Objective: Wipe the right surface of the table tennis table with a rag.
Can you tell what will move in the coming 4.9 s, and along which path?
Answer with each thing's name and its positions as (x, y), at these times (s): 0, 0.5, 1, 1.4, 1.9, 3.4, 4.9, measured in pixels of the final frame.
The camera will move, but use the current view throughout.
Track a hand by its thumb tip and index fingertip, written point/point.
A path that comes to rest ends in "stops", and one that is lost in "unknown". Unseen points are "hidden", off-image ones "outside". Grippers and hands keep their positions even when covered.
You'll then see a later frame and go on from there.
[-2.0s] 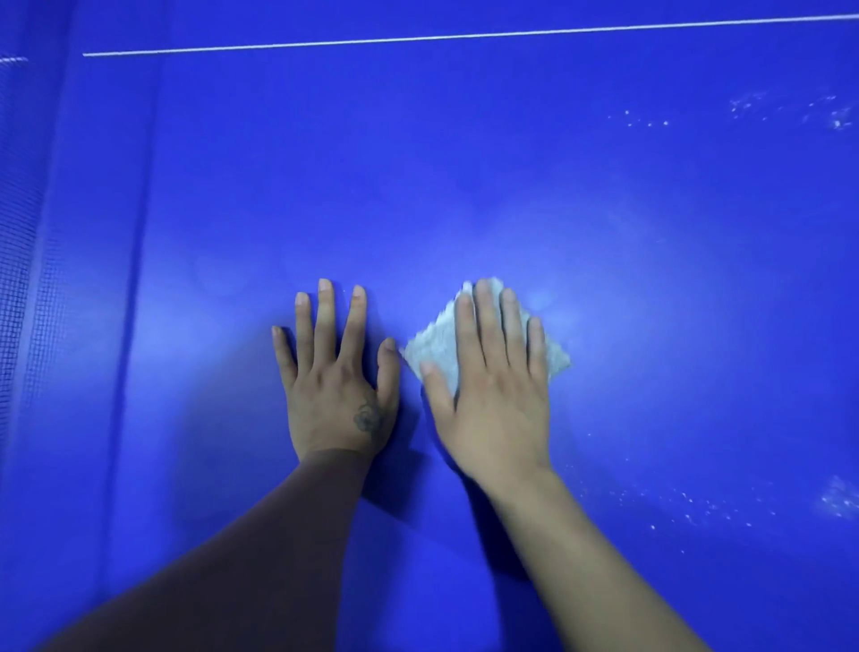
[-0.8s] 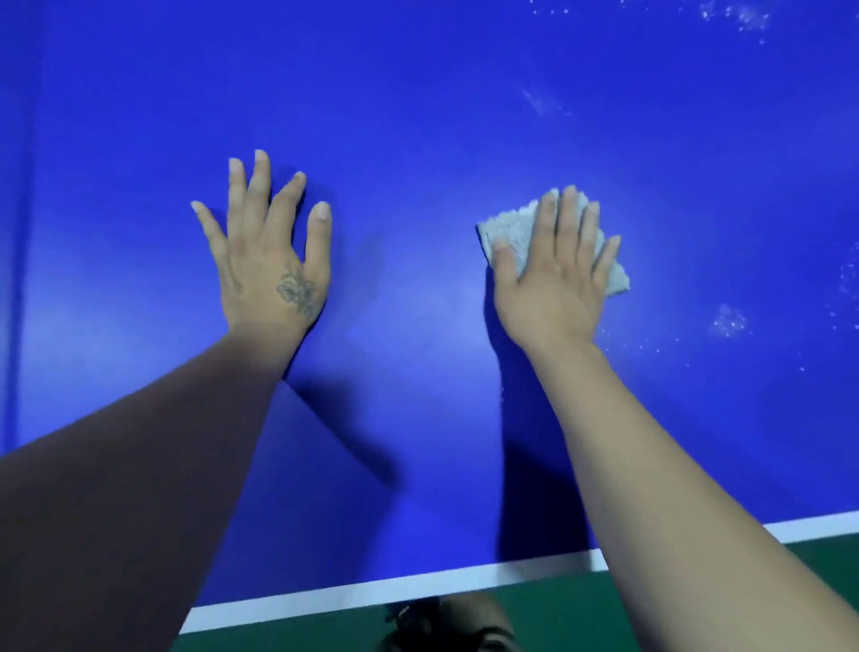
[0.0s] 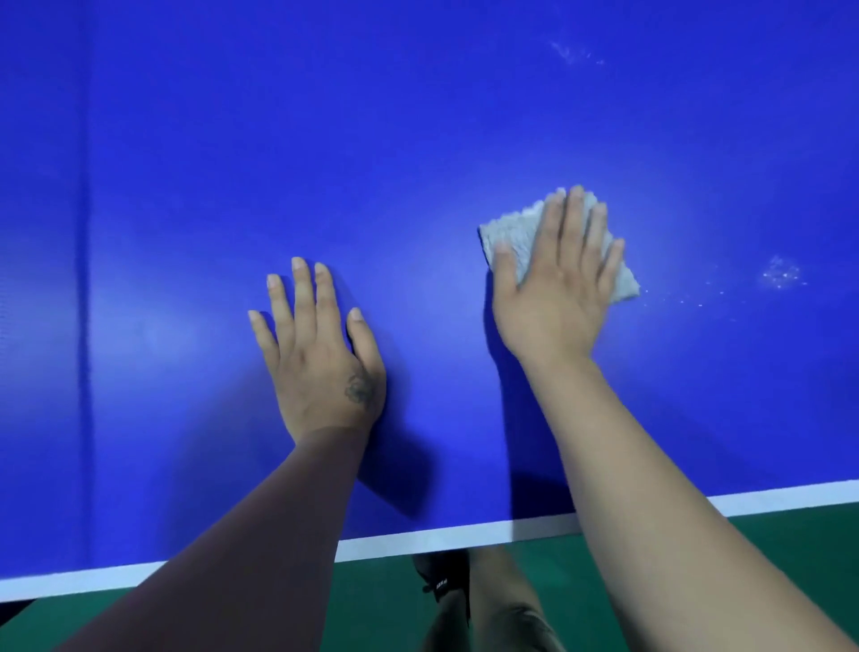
light blue rag: (560, 253) (487, 402) (523, 348) (553, 458) (605, 343) (596, 145) outside
left hand: (344, 314)/(309, 271) (345, 313)/(308, 272) (346, 313)/(307, 270) (346, 314)/(308, 276) (485, 205)/(451, 153) (496, 182)/(475, 130) (480, 73)/(444, 36)
right hand: (513, 249)/(567, 206) (443, 423)/(471, 357) (477, 350)/(527, 292) (508, 470)/(540, 405) (555, 353)/(610, 293) (548, 155)/(595, 94) outside

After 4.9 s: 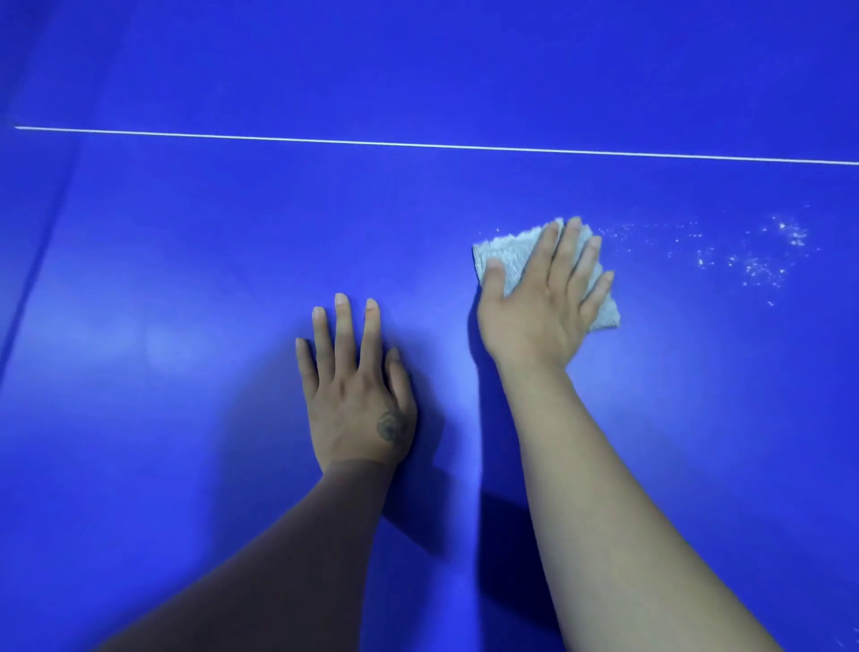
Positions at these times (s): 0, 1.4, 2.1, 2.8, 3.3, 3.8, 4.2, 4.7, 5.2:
light blue rag: (546, 277) (574, 298) (599, 273) (613, 212) (697, 259) (611, 264) (737, 326) (642, 390) (713, 405)
left hand: (385, 354)/(363, 305) (389, 356)/(364, 306) (421, 355)/(368, 308) (519, 413)/(482, 358) (517, 414)/(478, 359) (517, 415)/(479, 359) (513, 414)/(479, 357) stops
right hand: (503, 265)/(564, 228) (533, 298)/(577, 249) (554, 278)/(584, 227) (568, 215)/(604, 166) (650, 252)/(710, 208) (566, 274)/(607, 216) (688, 319)/(749, 273) (593, 393)/(643, 339) (668, 386)/(743, 360)

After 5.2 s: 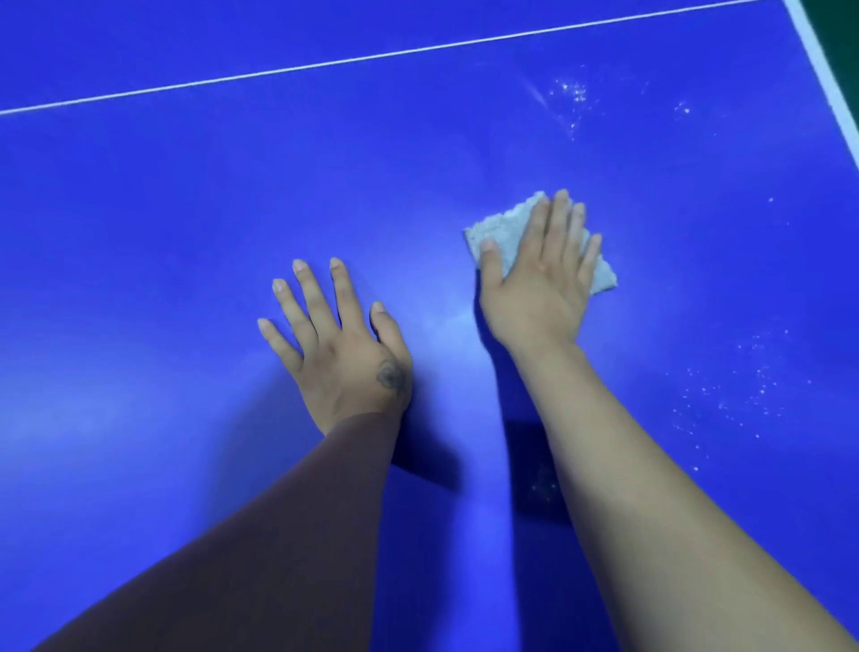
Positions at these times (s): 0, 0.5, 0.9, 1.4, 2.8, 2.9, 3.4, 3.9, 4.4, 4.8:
light blue rag: (540, 251) (545, 408) (537, 344) (634, 454) (614, 551) (644, 557) (639, 444) (652, 468) (605, 425) (642, 324)
left hand: (368, 311)/(323, 268) (368, 309)/(323, 266) (370, 309)/(325, 266) (378, 323)/(353, 280) (530, 403)/(515, 343) (530, 402)/(515, 342) (528, 400)/(516, 345) (506, 290)/(465, 250) (493, 275)/(466, 230) (486, 273)/(464, 231)
right hand: (497, 245)/(554, 206) (502, 414)/(547, 352) (495, 341)/(550, 295) (595, 453)/(648, 401) (564, 551)/(613, 489) (595, 555)/(656, 495) (593, 444)/(651, 389) (603, 475)/(647, 407) (563, 446)/(589, 372) (598, 327)/(637, 271)

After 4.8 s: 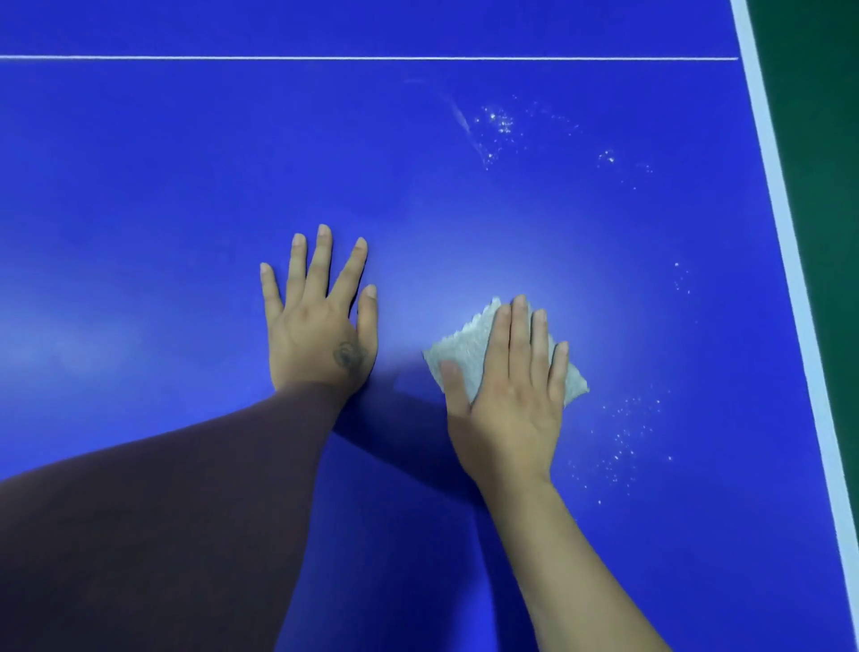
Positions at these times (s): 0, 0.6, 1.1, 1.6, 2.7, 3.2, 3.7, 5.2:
light blue rag: (505, 364) (479, 348) (446, 269) (502, 236) (420, 165) (470, 97) (495, 152) (544, 210)
left hand: (359, 284)/(350, 240) (352, 283)/(350, 241) (353, 282)/(350, 240) (353, 199)/(306, 162) (352, 201)/(309, 162) (352, 204)/(310, 165) (350, 205)/(308, 166) (369, 206)/(316, 173)
right hand: (459, 359)/(514, 311) (441, 359)/(476, 299) (408, 278)/(449, 224) (466, 228)/(513, 189) (389, 171)/(419, 120) (435, 80)/(472, 49) (453, 149)/(500, 108) (501, 211)/(532, 162)

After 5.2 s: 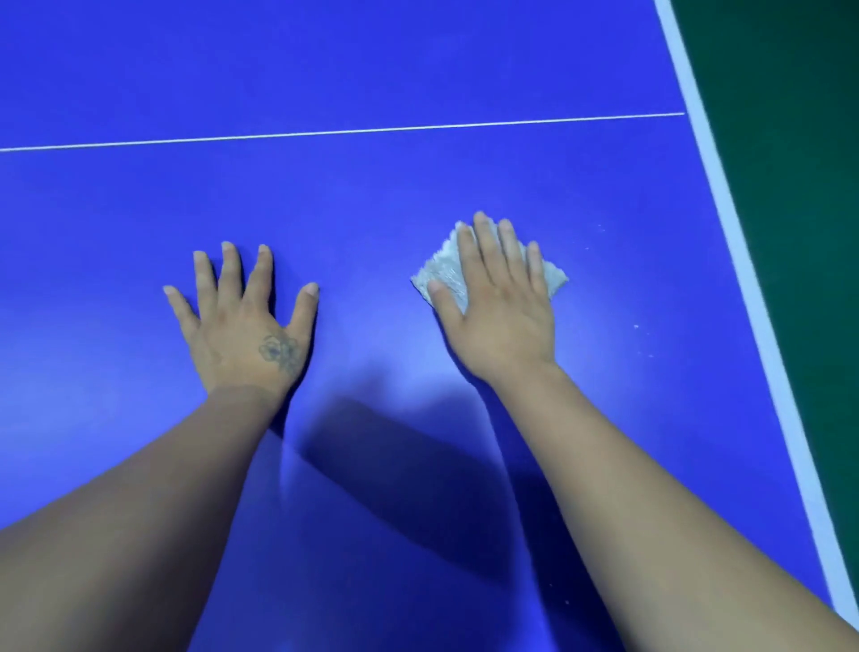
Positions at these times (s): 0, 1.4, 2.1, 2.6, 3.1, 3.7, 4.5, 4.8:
light blue rag: (489, 277) (512, 165) (590, 240) (624, 396) (533, 410) (573, 442) (623, 557) outside
left hand: (306, 285)/(255, 252) (435, 296)/(401, 251) (426, 294)/(400, 249) (430, 300)/(401, 253) (438, 313)/(410, 271) (402, 565)/(375, 497) (392, 573)/(368, 503) (396, 572)/(370, 503)
right hand: (443, 282)/(474, 229) (467, 164)/(501, 122) (542, 233)/(589, 193) (573, 400)/(605, 340) (480, 419)/(525, 360) (521, 433)/(578, 385) (569, 541)/(632, 490) outside/(514, 624)

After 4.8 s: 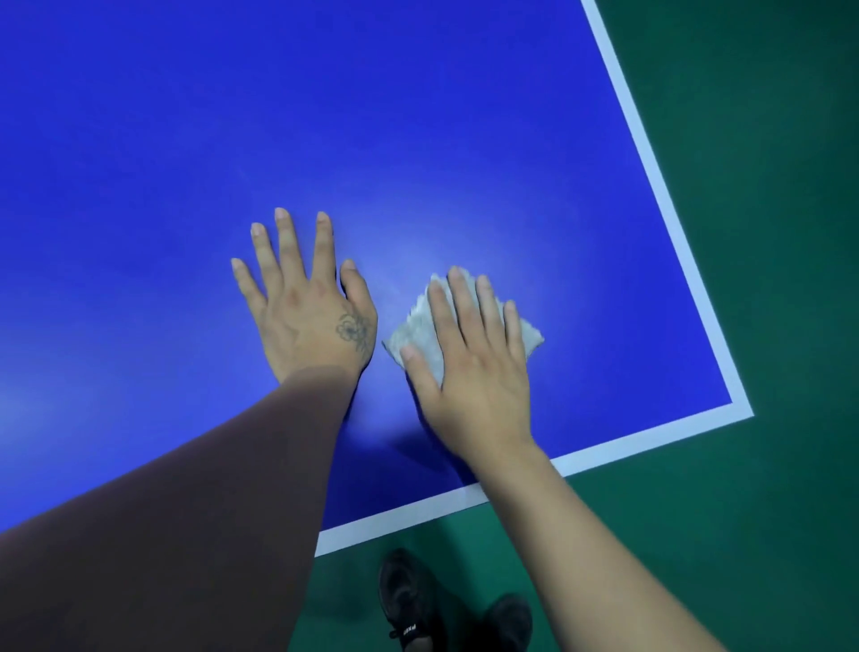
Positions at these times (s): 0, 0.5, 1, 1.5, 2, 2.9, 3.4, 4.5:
light blue rag: (463, 337) (559, 324) (586, 408) (582, 360) (637, 243) (590, 117) (603, 154) (552, 19)
left hand: (341, 262)/(308, 216) (342, 264)/(311, 216) (342, 264)/(313, 220) (528, 162)/(501, 121) (517, 146)/(488, 108) (488, 160)/(468, 117) (488, 158)/(469, 121) (424, 15)/outside
right hand: (417, 346)/(445, 286) (515, 315)/(564, 275) (544, 407)/(577, 352) (538, 368)/(568, 312) (599, 238)/(637, 200) (563, 104)/(580, 78) (571, 158)/(587, 115) (520, 7)/outside

